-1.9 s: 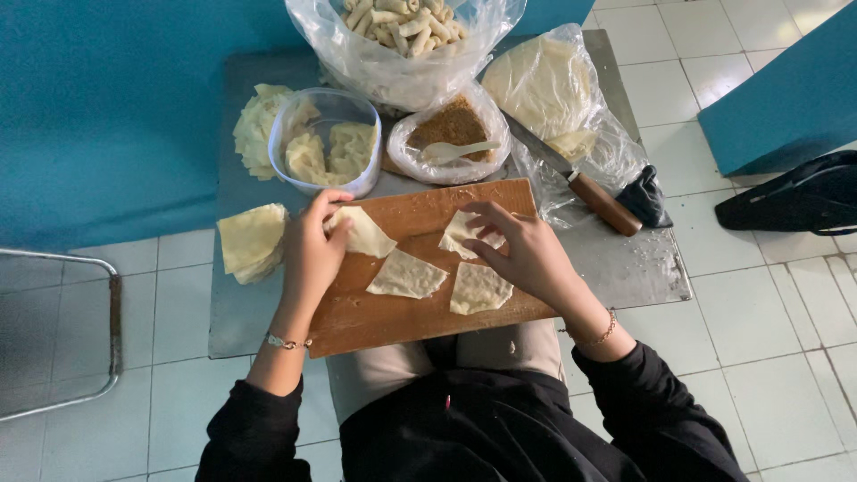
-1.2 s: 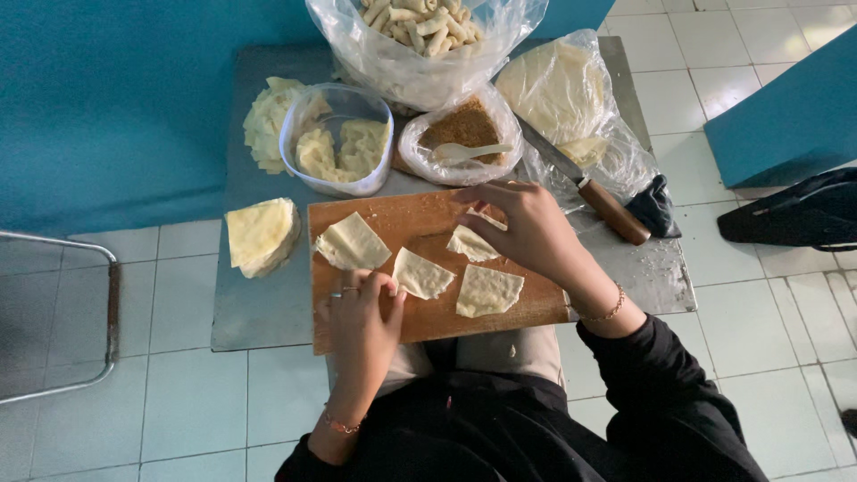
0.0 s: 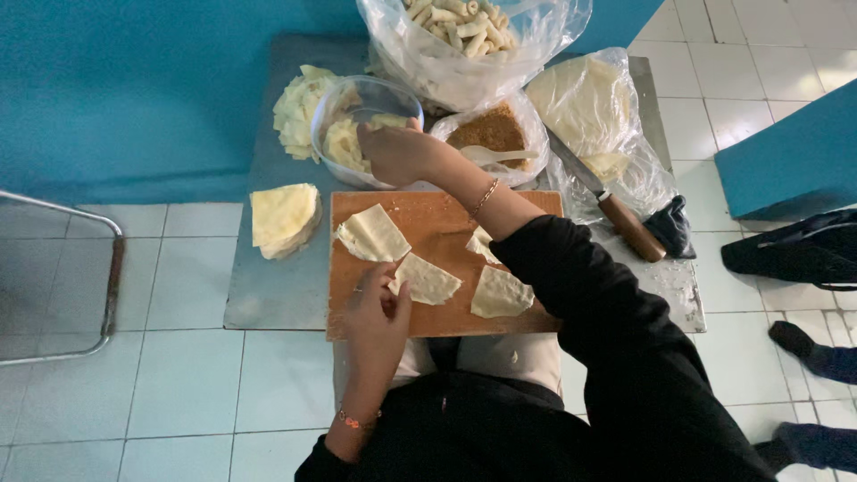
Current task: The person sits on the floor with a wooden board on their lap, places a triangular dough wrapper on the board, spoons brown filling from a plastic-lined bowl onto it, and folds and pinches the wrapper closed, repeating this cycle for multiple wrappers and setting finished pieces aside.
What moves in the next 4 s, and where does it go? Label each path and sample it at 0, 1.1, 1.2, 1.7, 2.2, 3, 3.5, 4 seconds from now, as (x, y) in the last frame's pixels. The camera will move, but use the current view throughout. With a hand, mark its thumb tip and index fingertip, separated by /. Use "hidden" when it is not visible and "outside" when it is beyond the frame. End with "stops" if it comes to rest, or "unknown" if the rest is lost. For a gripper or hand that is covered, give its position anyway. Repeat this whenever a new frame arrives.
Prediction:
pale dough wrapper: (424, 280) (423, 282) (422, 284) (419, 282) (409, 280) (407, 281) (421, 281) (410, 281)
left hand: (407, 285)/(393, 267) (428, 314)/(421, 296) (426, 312)/(420, 295) (427, 314)/(421, 294) (429, 317)/(422, 299) (428, 318)/(421, 302) (429, 317)/(425, 297) (468, 308)/(463, 281)
right hand: (382, 160)/(369, 128) (460, 281)/(436, 254) (454, 291)/(425, 256) (456, 290)/(422, 264) (446, 301)/(419, 283) (452, 310)/(418, 292) (458, 280)/(431, 254) (537, 247)/(529, 217)

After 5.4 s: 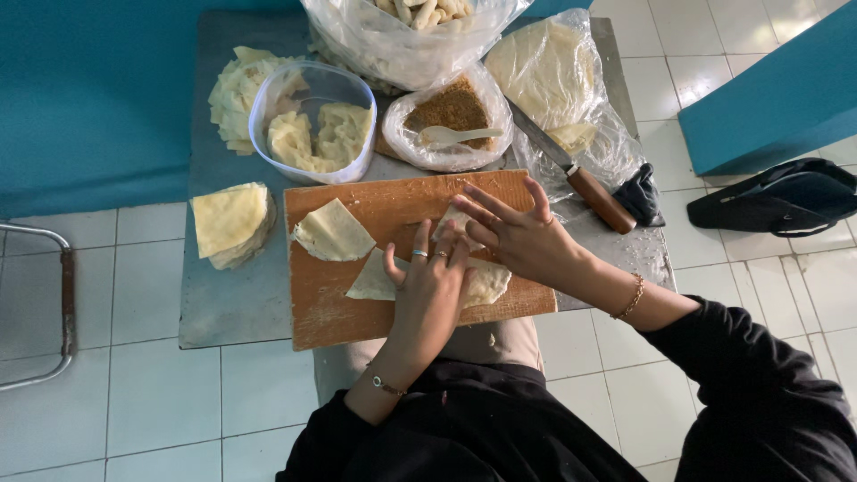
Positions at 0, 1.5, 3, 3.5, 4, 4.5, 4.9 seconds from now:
left hand: (470, 268)/(462, 239) (434, 311)/(442, 302) (440, 311)/(443, 294) (322, 225)/(298, 213) (318, 218)/(311, 213) (332, 214)/(308, 187) (335, 213)/(309, 185)
right hand: (476, 251)/(461, 220) (487, 287)/(460, 263) (488, 271)/(468, 259) (383, 210)/(357, 171) (370, 228)/(342, 212) (336, 136)/(332, 107) (305, 133)/(316, 112)

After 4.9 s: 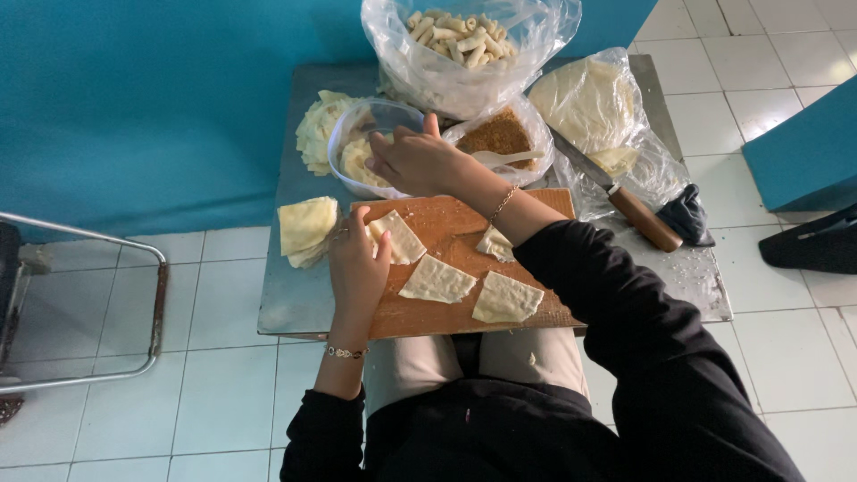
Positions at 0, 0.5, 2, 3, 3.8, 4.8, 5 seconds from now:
left hand: (388, 235)/(368, 209) (386, 232)/(370, 208) (383, 235)/(383, 228) (384, 235)/(385, 229) (384, 234)/(384, 226) (381, 236)/(376, 231) (393, 264)/(385, 259)
right hand: (367, 163)/(377, 146) (367, 163)/(372, 139) (434, 241)/(412, 223) (432, 235)/(416, 226) (437, 227)/(408, 203) (524, 151)/(532, 149) (527, 163)/(529, 158)

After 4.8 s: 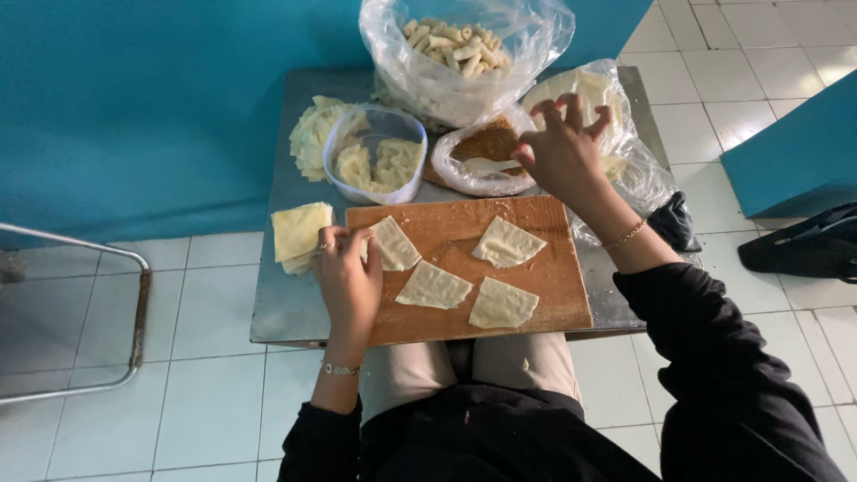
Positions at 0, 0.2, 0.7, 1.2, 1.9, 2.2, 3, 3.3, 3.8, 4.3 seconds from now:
white plastic spoon: (490, 166) (487, 166) (490, 166) (493, 160) (455, 280) (451, 282) (451, 283) (472, 248) (490, 161) (490, 161)
left hand: (374, 242)/(369, 236) (385, 270)/(378, 265) (412, 304)/(397, 298) (409, 304)/(405, 289) (409, 302)/(398, 280) (406, 299)/(394, 279) (412, 308)/(399, 283) (409, 304)/(396, 281) (411, 303)/(402, 277) (424, 303)/(421, 284)
right hand: (515, 158)/(522, 156) (517, 170)/(519, 165) (500, 172)/(501, 169) (526, 171)/(533, 164) (490, 281)/(490, 269) (491, 290)/(488, 278) (499, 290)/(495, 280) (519, 260)/(524, 253) (473, 301)/(478, 285) (461, 302)/(463, 292)

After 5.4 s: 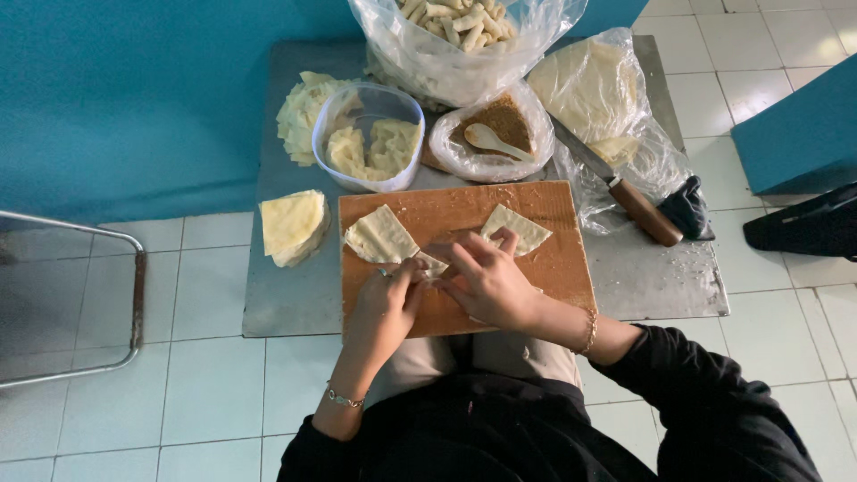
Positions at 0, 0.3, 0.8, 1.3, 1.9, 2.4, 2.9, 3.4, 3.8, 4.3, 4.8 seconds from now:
pale dough wrapper: (428, 269) (426, 271) (422, 266) (422, 264) (419, 264) (416, 258) (415, 254) (414, 251) (423, 250) (440, 200) hidden
left hand: (422, 284)/(420, 264) (419, 283)/(420, 277) (421, 295)/(419, 275) (410, 283)/(419, 275) (418, 283)/(416, 273) (411, 275)/(415, 261) (412, 269)/(406, 256) (410, 270)/(407, 249) (424, 268)/(427, 249) (444, 278)/(422, 249) (465, 312)/(447, 304)
right hand: (435, 288)/(428, 248) (439, 286)/(438, 272) (453, 287)/(435, 274) (437, 288)/(431, 276) (442, 287)/(427, 270) (445, 275)/(422, 257) (439, 271)/(419, 250) (429, 259)/(424, 244) (437, 251)/(436, 245) (453, 186)/(446, 174) (541, 135)/(544, 125)

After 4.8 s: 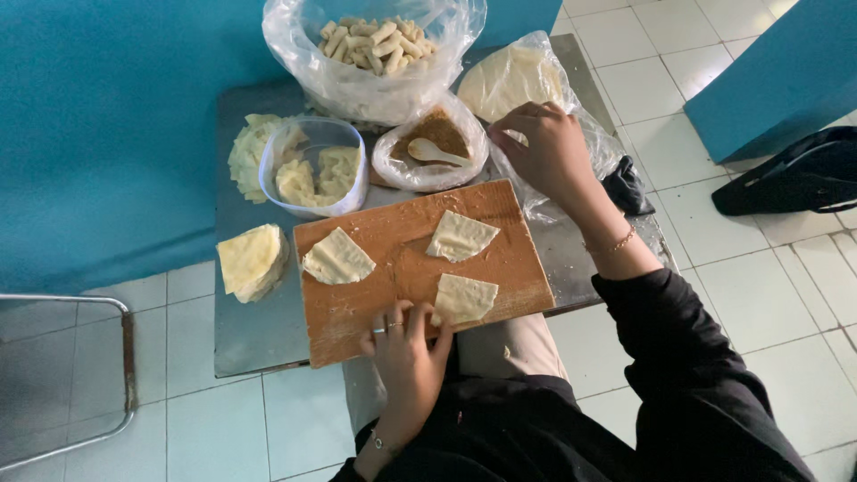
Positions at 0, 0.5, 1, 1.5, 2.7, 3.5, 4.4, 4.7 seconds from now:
white plastic spoon: (434, 153) (431, 159) (452, 157) (454, 147) (438, 288) (442, 278) (436, 152) (436, 152)
pale dough wrapper: (463, 299) (463, 300) (464, 304) (428, 302) (417, 301) stops
left hand: (446, 319)/(428, 315) (445, 324)/(422, 319) (439, 318)/(435, 312) (404, 297)/(397, 299) (401, 324)/(381, 291) (409, 322)/(405, 316) (414, 316)/(401, 295) (414, 312)/(411, 294)
right hand: (488, 139)/(489, 130) (466, 159)/(466, 157) (476, 140)/(471, 137) (486, 127)/(486, 125) (481, 281)/(470, 272) (485, 268)/(479, 261) (456, 310)/(459, 286) (453, 305)/(454, 291)

